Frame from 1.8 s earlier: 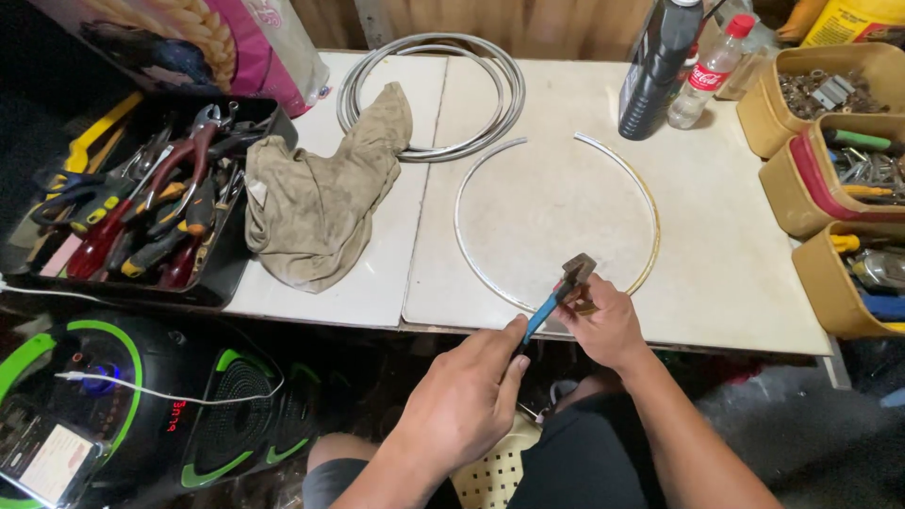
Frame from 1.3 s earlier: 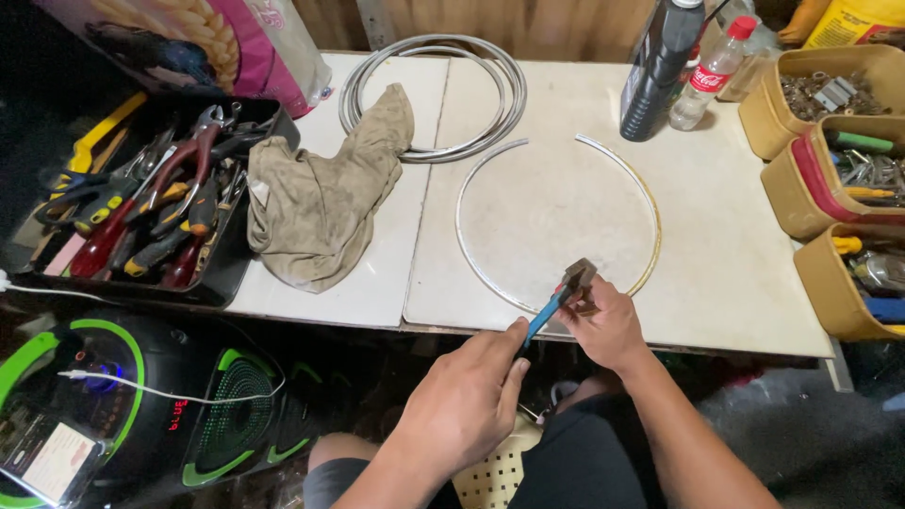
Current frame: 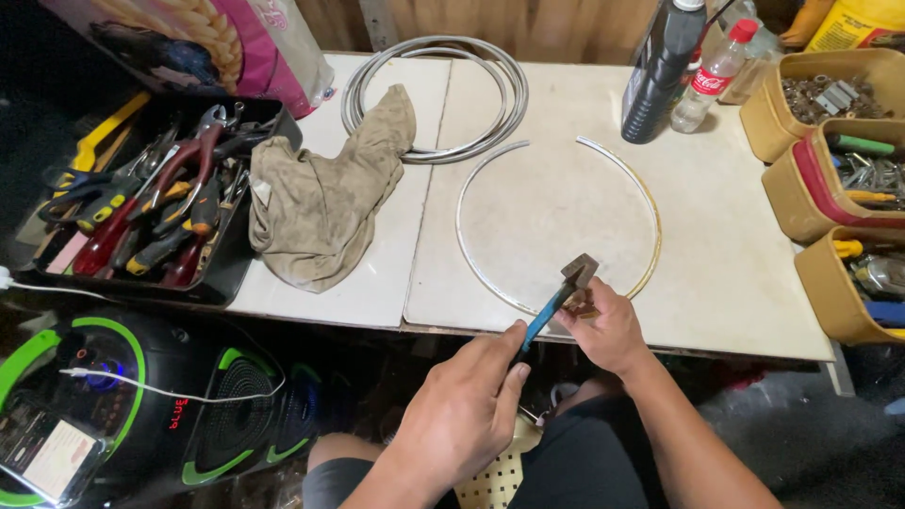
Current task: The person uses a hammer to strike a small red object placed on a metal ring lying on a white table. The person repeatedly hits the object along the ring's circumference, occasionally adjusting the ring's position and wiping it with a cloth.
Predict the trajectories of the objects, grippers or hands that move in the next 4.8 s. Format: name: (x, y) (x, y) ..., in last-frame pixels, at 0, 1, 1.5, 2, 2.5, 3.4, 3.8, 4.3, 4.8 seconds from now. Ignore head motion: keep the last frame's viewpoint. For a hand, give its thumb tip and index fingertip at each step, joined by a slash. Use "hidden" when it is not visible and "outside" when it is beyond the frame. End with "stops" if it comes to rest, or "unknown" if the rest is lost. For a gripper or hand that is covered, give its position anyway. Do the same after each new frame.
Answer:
blue-handled claw hammer: (547, 310) (540, 305) (532, 341) (542, 326) (545, 319) (571, 321) (568, 333) (540, 332) (419, 316)
stubby red-and-black screwdriver: (577, 298) (581, 286) (598, 274) (608, 268) (615, 267) (638, 266) (639, 265) (640, 265) (580, 282)
left hand: (524, 371)/(524, 325) (522, 367)/(516, 321) (516, 390)/(513, 349) (516, 385)/(517, 345) (524, 378)/(525, 337) (548, 380)/(551, 339) (541, 387)/(553, 342) (515, 386)/(521, 345) (407, 359)/(401, 330)
right hand: (557, 313)/(563, 286) (574, 296)/(586, 274) (591, 282)/(602, 268) (603, 274)/(612, 264) (610, 269)/(613, 264) (637, 262)/(634, 264) (638, 262)/(635, 262) (641, 262)/(636, 258) (571, 299)/(583, 271)

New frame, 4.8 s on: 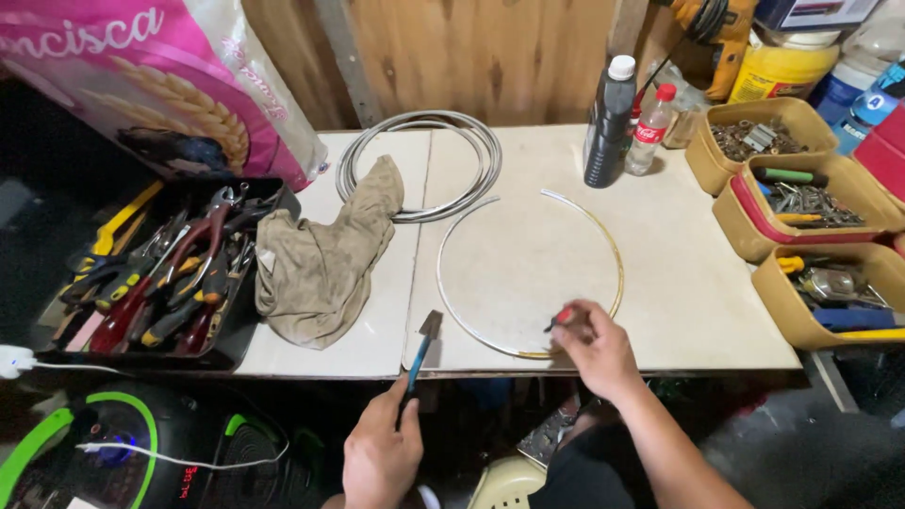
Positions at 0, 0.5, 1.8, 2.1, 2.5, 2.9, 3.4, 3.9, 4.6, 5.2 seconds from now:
blue-handled claw hammer: (419, 362) (401, 355) (405, 356) (406, 355) (408, 356) (459, 332) (489, 328) (496, 333) stops
stubby red-and-black screwdriver: (563, 318) (525, 337) (535, 317) (534, 319) (529, 322) stops
open silver-and-gold metal ring: (530, 273) (551, 266) (543, 271) stops
left hand: (411, 404)/(403, 376) (397, 396)/(387, 371) (403, 398)/(394, 373) (403, 398)/(394, 373) (406, 396)/(396, 368) (448, 379)/(443, 346) (475, 374)/(471, 339) (481, 382)/(477, 344) (484, 381)/(482, 340) (478, 390)/(478, 348)
right hand: (556, 334)/(564, 308) (528, 342)/(526, 324) (527, 328)/(533, 311) (526, 332)/(534, 310) (523, 336)/(526, 317) (523, 339)/(524, 319) (520, 340)/(525, 322) (520, 340)/(522, 321) (517, 340)/(524, 329) (516, 343)/(521, 330)

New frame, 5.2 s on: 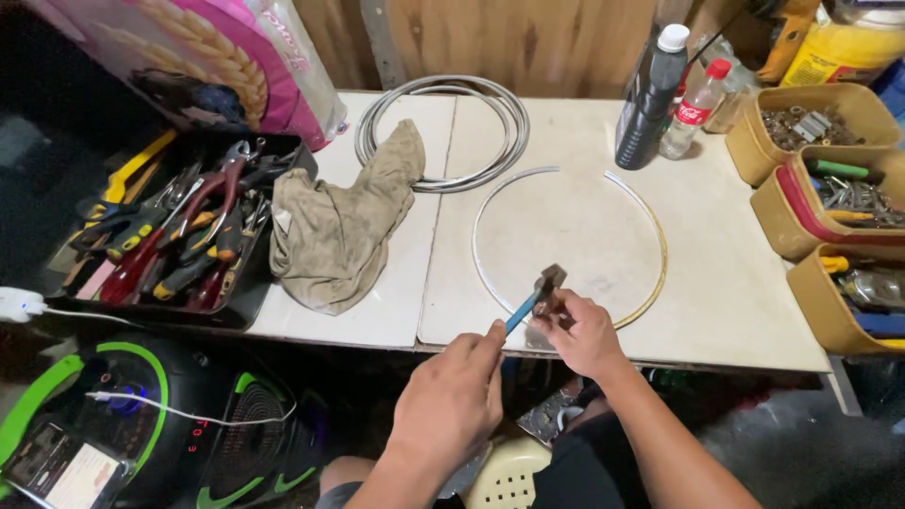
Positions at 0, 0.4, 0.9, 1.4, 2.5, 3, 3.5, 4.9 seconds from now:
blue-handled claw hammer: (522, 311) (501, 303) (523, 313) (521, 310) (494, 327) stops
left hand: (498, 367)/(501, 324) (485, 354)/(483, 313) (498, 368)/(500, 328) (496, 363)/(500, 327) (480, 373)/(478, 339) (480, 374)/(478, 340) (480, 372)/(479, 339) (487, 376)/(487, 340)
right hand: (534, 322)/(540, 309) (539, 319)/(542, 306) (534, 324)/(544, 317) (533, 326)/(538, 313) (543, 293)/(545, 303) (555, 292)/(550, 298) (553, 303)/(552, 298) (546, 308)/(546, 310)

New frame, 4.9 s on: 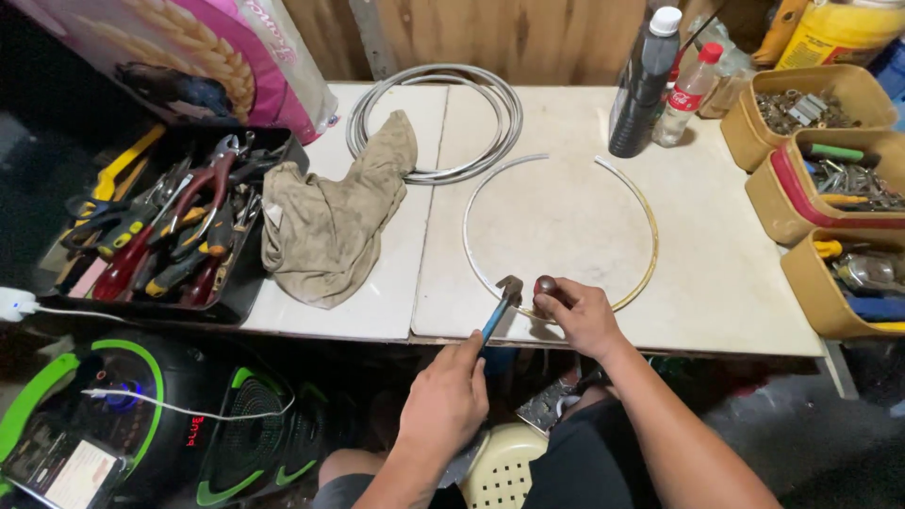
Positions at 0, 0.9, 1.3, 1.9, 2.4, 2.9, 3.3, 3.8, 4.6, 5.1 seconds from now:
blue-handled claw hammer: (493, 318) (493, 320) (493, 319) (486, 309) (484, 306) (485, 306) (495, 292) (521, 298) (524, 303) (523, 307)
left hand: (481, 367)/(480, 332) (481, 367)/(480, 333) (480, 366)/(479, 332) (474, 352)/(472, 321) (473, 348)/(470, 318) (474, 349)/(471, 317) (483, 336)/(479, 302) (506, 346)/(504, 306) (507, 349)/(505, 311) (507, 358)/(505, 317)
right hand: (540, 298)/(540, 300) (539, 303)/(541, 294) (551, 298)/(551, 288) (558, 302)/(557, 289) (546, 300)/(547, 287) (540, 299)/(541, 284) stops

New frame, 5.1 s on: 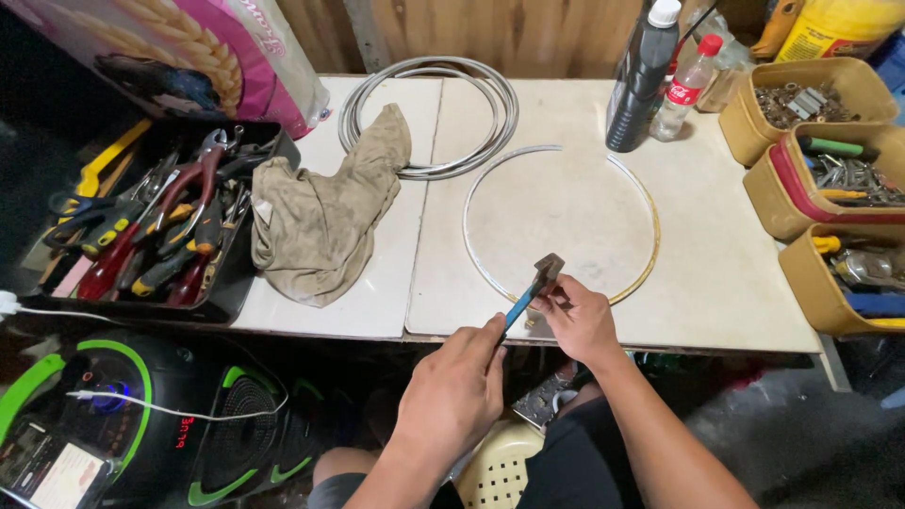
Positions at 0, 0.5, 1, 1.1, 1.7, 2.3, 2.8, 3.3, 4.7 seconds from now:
right hand: (535, 301)/(538, 282) (535, 303)/(533, 293) (537, 302)/(540, 285) (536, 303)/(538, 286) (535, 304)/(542, 285) (538, 302)/(546, 285) (541, 305)/(545, 296) (543, 302)/(550, 291) (541, 309)/(548, 306)

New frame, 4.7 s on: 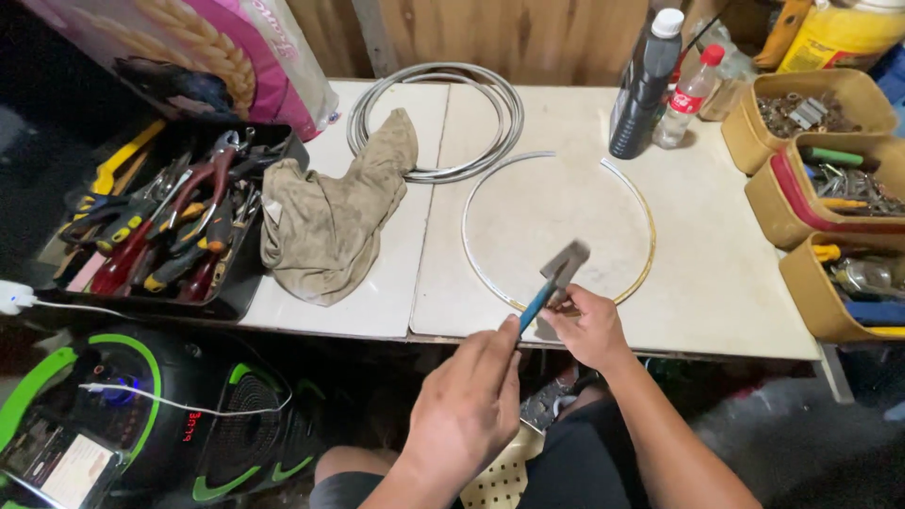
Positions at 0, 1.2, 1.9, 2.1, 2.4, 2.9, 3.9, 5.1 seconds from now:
blue-handled claw hammer: (534, 307) (473, 310) (473, 308) (471, 308) (419, 290) (396, 299) (392, 306) (390, 306)
stubby red-and-black screwdriver: (557, 300) (526, 291) (525, 286) (539, 286) (635, 296) (614, 354) (693, 419) (675, 440)
open silver-and-gold metal ring: (559, 235) (567, 240) (566, 238) (568, 241) (570, 242) (578, 257) (600, 267) (627, 297)
left hand: (511, 360)/(515, 319) (460, 354)/(460, 319) (459, 352)/(459, 317) (456, 349)/(457, 317) (411, 330)/(405, 299) (389, 343)/(380, 317) (383, 354)/(379, 324) (382, 354)/(373, 321)
right hand: (543, 312)/(550, 309) (511, 302)/(516, 284) (524, 270)/(526, 268) (543, 274)/(539, 274) (619, 308)/(611, 297) (597, 355)/(593, 340) (649, 386)/(655, 380) (679, 402)/(671, 402)

